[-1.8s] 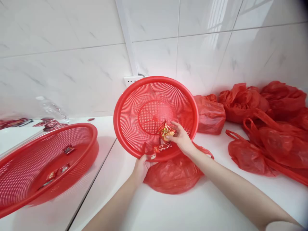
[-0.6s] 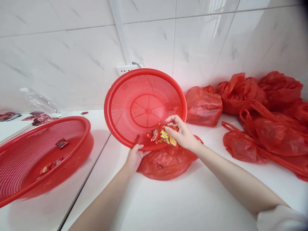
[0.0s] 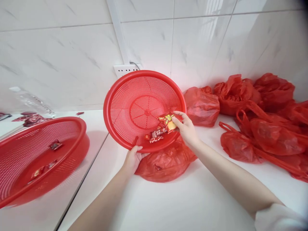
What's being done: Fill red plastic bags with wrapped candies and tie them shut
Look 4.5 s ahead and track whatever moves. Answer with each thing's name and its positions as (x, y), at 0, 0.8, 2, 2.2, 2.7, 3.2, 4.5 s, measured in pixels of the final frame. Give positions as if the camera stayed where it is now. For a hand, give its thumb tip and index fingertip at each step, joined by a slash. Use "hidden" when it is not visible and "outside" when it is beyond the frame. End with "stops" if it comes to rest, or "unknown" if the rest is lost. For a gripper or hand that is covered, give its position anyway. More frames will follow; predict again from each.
red plastic colander basket: (145, 112) (145, 112) (146, 111) (146, 111) (146, 111) (145, 111) (138, 105)
red and gold snack packet: (169, 122) (168, 120) (169, 124) (168, 124) (166, 127) (167, 127) (173, 154)
right hand: (172, 117)/(174, 113) (168, 123)/(169, 117) (171, 120)/(170, 120) (170, 119)/(168, 121) (166, 126)/(165, 125) (165, 125)/(165, 124) (166, 142)/(165, 139)

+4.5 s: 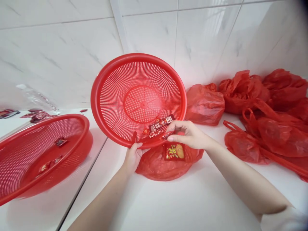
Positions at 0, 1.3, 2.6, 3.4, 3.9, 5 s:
red plastic colander basket: (140, 103) (143, 105) (161, 108) (146, 104) (150, 107) (152, 107)
red and white wrapped candy: (155, 133) (165, 133) (169, 163) stops
small dark wrapped candy: (167, 135) (157, 155) stops
orange-red wrapped candy: hidden hidden hidden (172, 130) (166, 127) (171, 131)
left hand: (143, 142)/(147, 137) (145, 143)/(148, 138) (154, 150)/(153, 137) (144, 144)/(149, 139) (146, 145)/(151, 138) (147, 145)/(152, 141)
right hand: (168, 140)/(167, 137) (165, 138)/(165, 138) (157, 155)/(152, 138) (169, 134)/(166, 123) (163, 131)/(160, 131) (165, 136)/(176, 140)

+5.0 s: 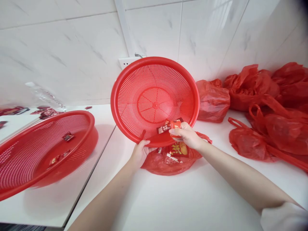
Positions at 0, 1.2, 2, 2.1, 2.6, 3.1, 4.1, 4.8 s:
red plastic colander basket: (155, 103) (156, 103) (153, 101) (151, 100) (161, 99) (148, 95) (160, 101) (150, 99)
long dark red snack packet: (167, 127) (167, 127) (167, 127) (167, 127) (169, 128) (170, 120) (172, 158) (172, 158)
orange-red wrapped candy: (175, 126) (174, 126) (172, 135) (173, 141) (172, 144) (171, 146) stops
left hand: (151, 140)/(155, 136) (151, 141)/(154, 135) (150, 139)/(153, 133) (150, 139)/(153, 133) (154, 142)/(156, 134) (148, 138)/(151, 132) (154, 142)/(156, 133) (148, 139)/(152, 133)
right hand: (169, 131)/(180, 135) (166, 132)/(176, 138) (167, 145)/(177, 145) (173, 148)/(180, 147) (176, 129)/(171, 124) (174, 124)/(173, 126) (169, 143)/(165, 135) (173, 125)/(168, 119)

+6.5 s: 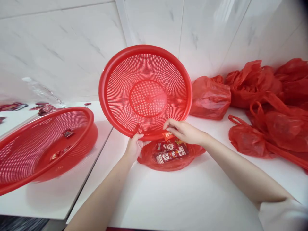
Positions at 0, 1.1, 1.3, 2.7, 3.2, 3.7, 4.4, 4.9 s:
red plastic colander basket: (146, 94) (189, 32) (197, 21) (37, 156) (43, 141) (42, 138) stops
red plastic colander basket: (46, 146) (29, 153) (56, 139) hidden (148, 105) stops
red plastic bag: (169, 154) (169, 154) (169, 154) (169, 154) (169, 154) (168, 149) hidden (183, 113)
small orange-red wrapped candy: (167, 135) (161, 142) (161, 142) (161, 142) (161, 142) (161, 142) hidden hidden
left hand: (144, 134)/(148, 130) (93, 128)/(93, 127) (101, 126)/(104, 124) unknown
right hand: (170, 130)/(165, 131) (214, 95)/(220, 84) (222, 91)/(228, 79) (74, 163)/(90, 144) (86, 161)/(79, 134) (198, 151)/(195, 147) (227, 62)/(223, 15) (191, 103)/(180, 92)

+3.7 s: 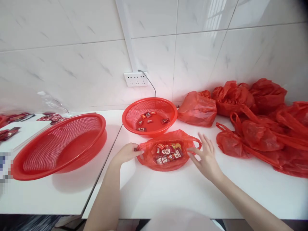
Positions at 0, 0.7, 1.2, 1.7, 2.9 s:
red plastic bag: (167, 151) (183, 120) (174, 129) (167, 124) (173, 122)
left hand: (145, 152)/(140, 155) (169, 121)/(162, 96) (174, 114)/(172, 127) (164, 109)/(173, 109) (174, 122)/(178, 124)
right hand: (190, 153)/(188, 150) (194, 103)/(189, 85) (181, 118)/(174, 111) (190, 121)/(190, 122) (182, 108)/(180, 109)

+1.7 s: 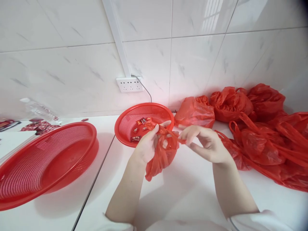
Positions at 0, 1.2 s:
left hand: (159, 124)/(169, 123) (171, 141)/(175, 144)
right hand: (188, 142)/(189, 145) (179, 124)/(177, 124)

